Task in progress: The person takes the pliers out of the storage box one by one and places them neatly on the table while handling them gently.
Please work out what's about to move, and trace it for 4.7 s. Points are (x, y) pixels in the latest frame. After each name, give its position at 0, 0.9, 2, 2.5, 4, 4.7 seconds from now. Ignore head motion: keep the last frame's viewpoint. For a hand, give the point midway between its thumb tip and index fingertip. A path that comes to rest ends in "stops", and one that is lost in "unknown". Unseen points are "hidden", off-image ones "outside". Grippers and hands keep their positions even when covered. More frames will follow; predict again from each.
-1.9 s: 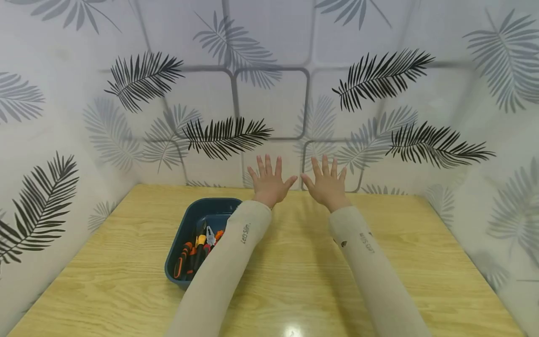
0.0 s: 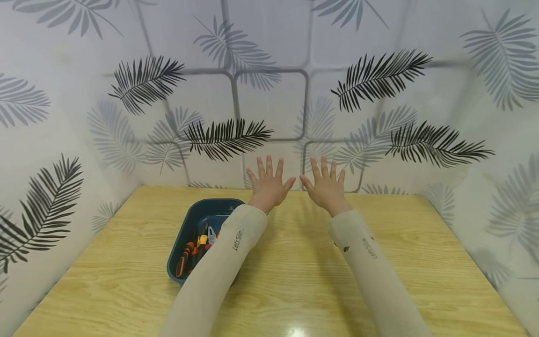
right hand: (306, 167) (304, 173) (303, 172) (301, 172) (291, 172) unknown

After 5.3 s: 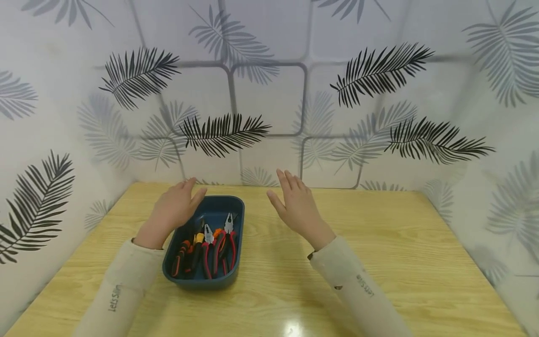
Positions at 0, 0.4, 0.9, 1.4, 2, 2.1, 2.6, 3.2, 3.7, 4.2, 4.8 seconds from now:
left hand: (207, 183) (198, 190) (194, 200) unknown

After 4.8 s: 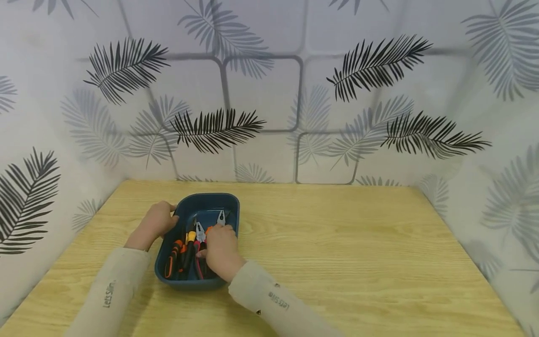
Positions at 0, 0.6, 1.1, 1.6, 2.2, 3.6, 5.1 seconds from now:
red and black combination pliers: (221, 229) (220, 230) (218, 230) (218, 229) (210, 229) (206, 229) (223, 209)
right hand: (214, 241) (215, 234) (214, 231) (212, 232) (212, 237) (210, 238) (229, 210)

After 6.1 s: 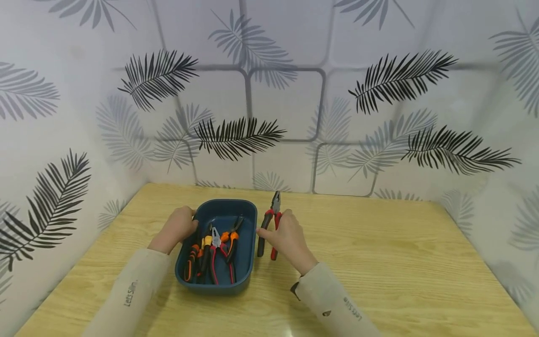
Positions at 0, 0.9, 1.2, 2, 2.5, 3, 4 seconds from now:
red and black combination pliers: (273, 216) (270, 234) (270, 236) (269, 242) stops
right hand: (270, 222) (267, 239) (266, 241) (263, 243) (264, 246) (263, 246) (231, 235)

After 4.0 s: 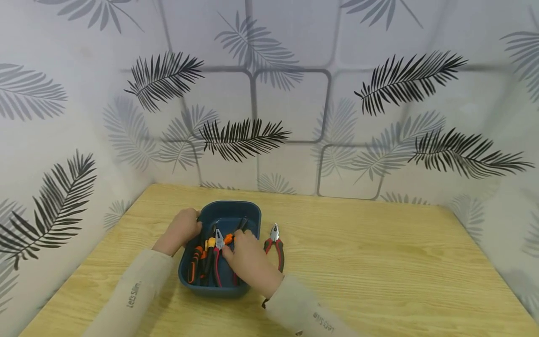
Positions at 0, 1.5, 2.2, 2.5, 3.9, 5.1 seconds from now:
red and black combination pliers: (221, 251) (221, 251) (218, 249) (217, 246) (216, 243) (240, 226)
right hand: (235, 237) (224, 264) (223, 258) (222, 253) (222, 232) (241, 225)

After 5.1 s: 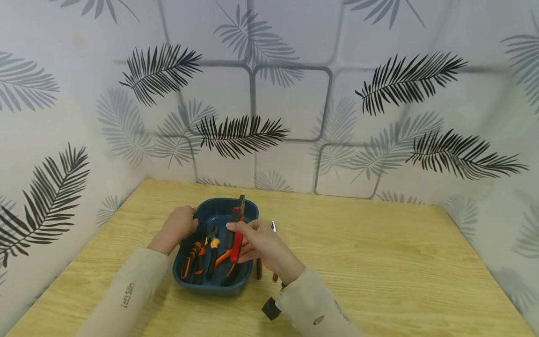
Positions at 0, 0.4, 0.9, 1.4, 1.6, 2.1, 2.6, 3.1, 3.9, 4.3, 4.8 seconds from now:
red and black combination pliers: (237, 225) (245, 223) (256, 223) (268, 225) (274, 227) (281, 231) (287, 234) (291, 240) (295, 244) stops
right hand: (239, 224) (245, 225) (256, 227) (268, 230) (273, 231) (280, 234) (286, 237) (289, 242) (293, 246) (293, 245) (294, 242)

